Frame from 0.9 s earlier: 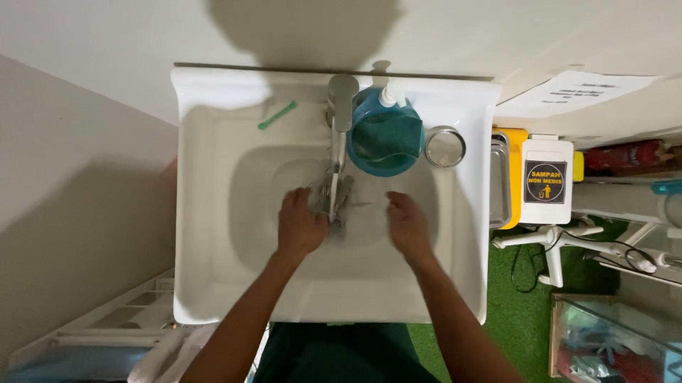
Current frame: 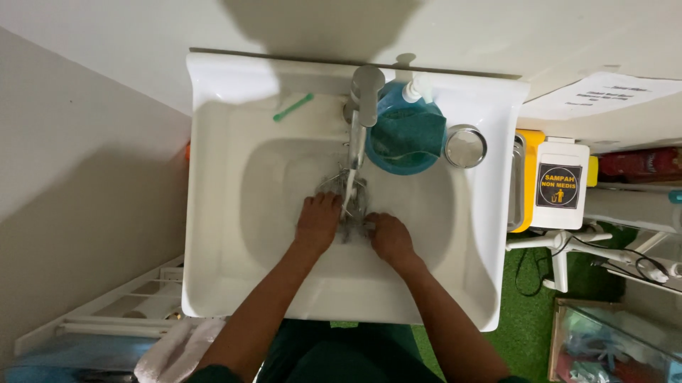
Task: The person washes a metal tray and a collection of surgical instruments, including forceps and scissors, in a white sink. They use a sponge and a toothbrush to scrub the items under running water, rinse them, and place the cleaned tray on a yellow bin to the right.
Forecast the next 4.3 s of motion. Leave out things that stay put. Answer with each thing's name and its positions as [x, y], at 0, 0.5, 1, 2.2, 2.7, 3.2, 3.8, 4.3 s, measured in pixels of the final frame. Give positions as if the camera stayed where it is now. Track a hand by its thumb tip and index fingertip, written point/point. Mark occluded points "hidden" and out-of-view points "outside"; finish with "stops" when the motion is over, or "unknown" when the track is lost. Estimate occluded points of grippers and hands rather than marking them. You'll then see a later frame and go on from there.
bunch of metal surgical instruments: [347, 200] [343, 200] [337, 203] [316, 198] [303, 203] [298, 212] [296, 221] [274, 232]
left hand: [328, 217]/[333, 204] [347, 206]/[345, 202] [331, 213]/[327, 203] [324, 189]/[315, 195] [315, 191]/[286, 187] [312, 209]/[304, 198] [311, 225]/[307, 216] [290, 241]/[283, 229]
right hand: [367, 231]/[366, 220] [365, 218]/[358, 205] [358, 186]/[355, 185] [324, 212]/[323, 196] [321, 216]/[320, 194] [337, 193]/[333, 179] [342, 203]/[339, 186] [340, 201]/[334, 191]

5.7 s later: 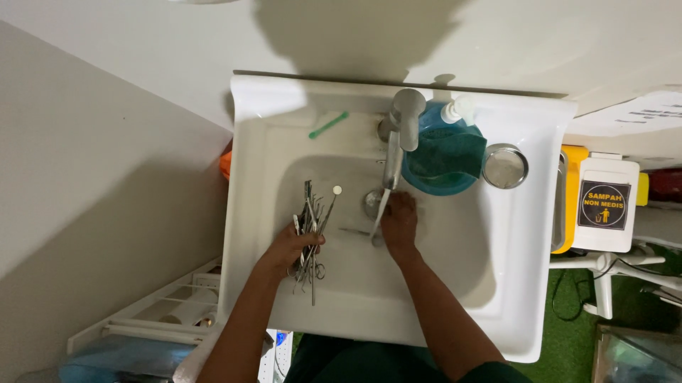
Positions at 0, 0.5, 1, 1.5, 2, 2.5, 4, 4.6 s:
bunch of metal surgical instruments: [309, 238] [308, 237] [310, 237] [310, 237] [329, 216] [347, 209] [359, 217] [365, 219]
thin metal instrument: [355, 231] [355, 231] [355, 231] [355, 231] [355, 231] [401, 213] hidden hidden
left hand: [324, 239]/[314, 231] [323, 240]/[313, 234] [322, 241]/[314, 233] [323, 241]/[313, 232] [340, 222]/[318, 197] [354, 218]/[338, 197] [362, 199]/[370, 203] [363, 203]/[368, 191]
right hand: [386, 204]/[384, 195] [378, 197]/[380, 198] [376, 211]/[384, 207] [370, 199]/[382, 220] [369, 248]/[378, 227] [391, 221]/[394, 218] [377, 198]/[373, 196] [408, 249]/[393, 230]

